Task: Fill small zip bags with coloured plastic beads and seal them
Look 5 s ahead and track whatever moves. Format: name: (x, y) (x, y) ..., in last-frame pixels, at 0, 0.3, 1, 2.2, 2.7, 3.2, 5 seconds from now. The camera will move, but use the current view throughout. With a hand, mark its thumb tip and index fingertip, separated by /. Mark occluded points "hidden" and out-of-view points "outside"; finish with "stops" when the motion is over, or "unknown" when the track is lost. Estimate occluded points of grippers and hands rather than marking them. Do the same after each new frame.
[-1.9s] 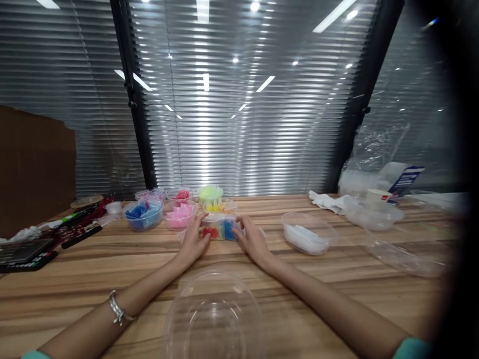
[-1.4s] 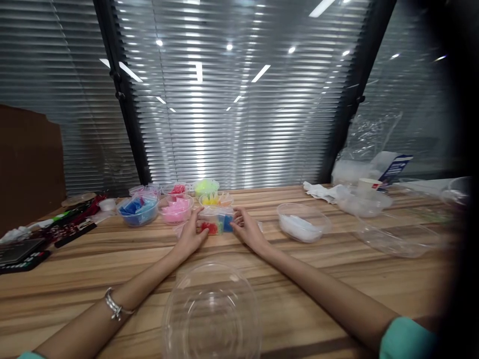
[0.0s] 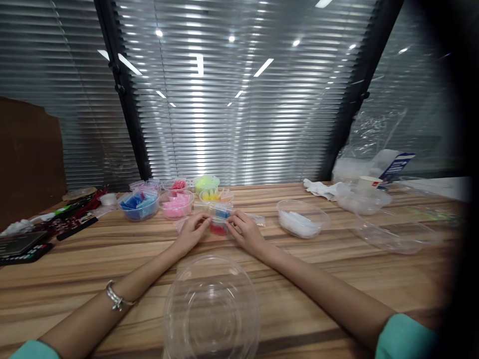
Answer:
left hand: (212, 220)/(215, 221) (211, 220)/(212, 223) (213, 226)/(215, 225) (211, 230)/(215, 230) (214, 230)/(217, 228) (209, 220)/(210, 211) (187, 215)/(185, 214)

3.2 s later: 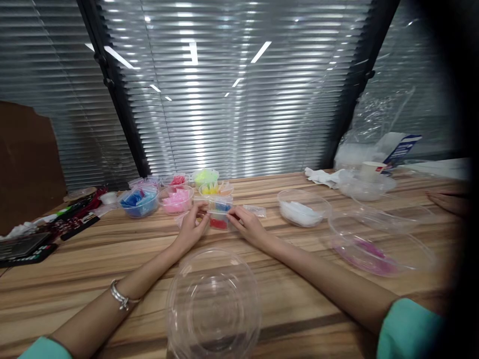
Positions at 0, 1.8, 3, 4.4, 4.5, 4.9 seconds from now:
small zip bag of pink beads: (180, 220) (190, 223) (192, 218) (219, 223) stops
left hand: (209, 215)/(210, 205) (188, 210)/(186, 210) (198, 217)/(191, 209) (216, 222)/(212, 205) stops
right hand: (229, 217)/(228, 219) (232, 218)/(230, 221) (228, 225)/(225, 226) (236, 228)/(229, 226) (243, 232)/(235, 228) (304, 232)/(299, 215)

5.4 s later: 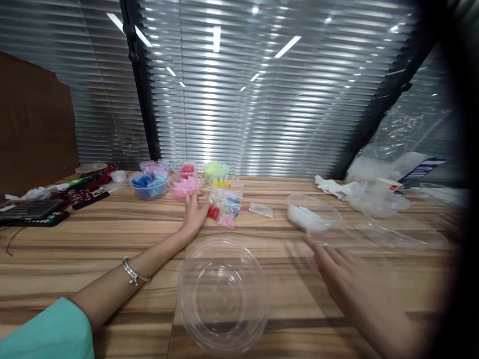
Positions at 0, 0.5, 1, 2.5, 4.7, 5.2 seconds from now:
bunch of small zip bags of coloured beads: (225, 206) (224, 204) (221, 203) (229, 214) (198, 196) (215, 202)
clear plastic bowl with magenta beads: (333, 267) (244, 241) (276, 276) stops
left hand: (208, 201)/(205, 196) (228, 216)/(218, 194) (217, 209)/(208, 200) (226, 215)/(225, 206) (197, 194)/(195, 192) (212, 201)/(212, 195)
right hand: (315, 262)/(292, 237) (266, 255)/(251, 232) (242, 204)/(241, 200) (239, 202)/(238, 201) (245, 200)/(243, 199) (254, 198)/(252, 198)

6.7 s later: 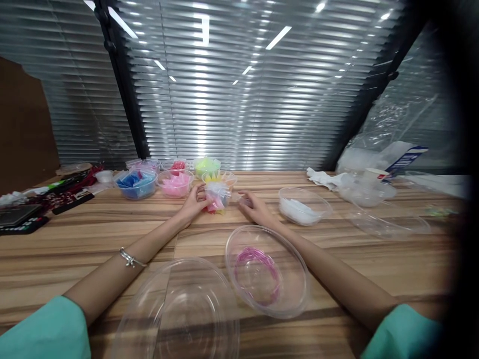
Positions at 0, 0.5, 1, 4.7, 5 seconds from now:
small clear zip bag: (239, 197) (251, 194) (253, 194) (231, 221) (231, 222)
left hand: (214, 201)/(207, 184) (212, 200)/(206, 185) (201, 196)/(196, 185) (217, 222)/(219, 224) (217, 223)/(219, 223)
right hand: (240, 205)/(240, 193) (259, 187)/(248, 191) (259, 190)/(253, 190) unknown

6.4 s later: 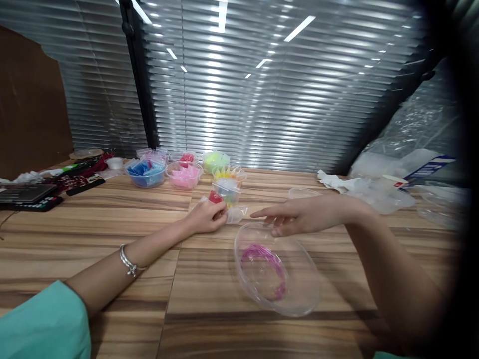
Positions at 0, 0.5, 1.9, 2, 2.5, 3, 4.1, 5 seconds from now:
clear plastic bowl with magenta beads: (275, 268) (260, 278) (212, 267) stops
small clear zip bag: (237, 214) (232, 207) (238, 213) (238, 220) (242, 203) (244, 200) (264, 218) (266, 228)
left hand: (224, 215)/(221, 217) (219, 210)/(214, 213) (223, 213)/(201, 223) (221, 215)/(198, 224) (232, 207)/(226, 211) (232, 220)/(256, 191) (226, 204)/(232, 204) (230, 263)/(235, 270)
right hand: (275, 233)/(253, 218) (257, 232)/(270, 241) (236, 224)/(227, 181) (235, 229)/(223, 186) (240, 217)/(233, 174) (237, 214)/(238, 168) (244, 224)/(266, 188) (252, 231)/(260, 210)

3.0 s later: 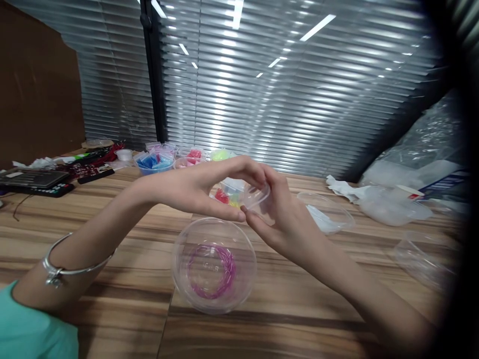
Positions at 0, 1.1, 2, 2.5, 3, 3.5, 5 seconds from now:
small clear zip bag: (257, 199) (275, 219) (274, 230) (270, 234) (268, 233) (269, 232) (264, 239)
left hand: (245, 218)/(271, 191) (238, 202)/(244, 203) (235, 262)/(239, 270) (234, 247)/(232, 256) (250, 226)/(249, 234) (259, 217)/(269, 219) (251, 225)/(268, 225)
right hand: (246, 213)/(252, 167) (253, 224)/(280, 189) (260, 232)/(269, 211) (259, 239)/(269, 214) (252, 236)/(268, 208) (252, 236)/(272, 203) (247, 241)/(260, 207)

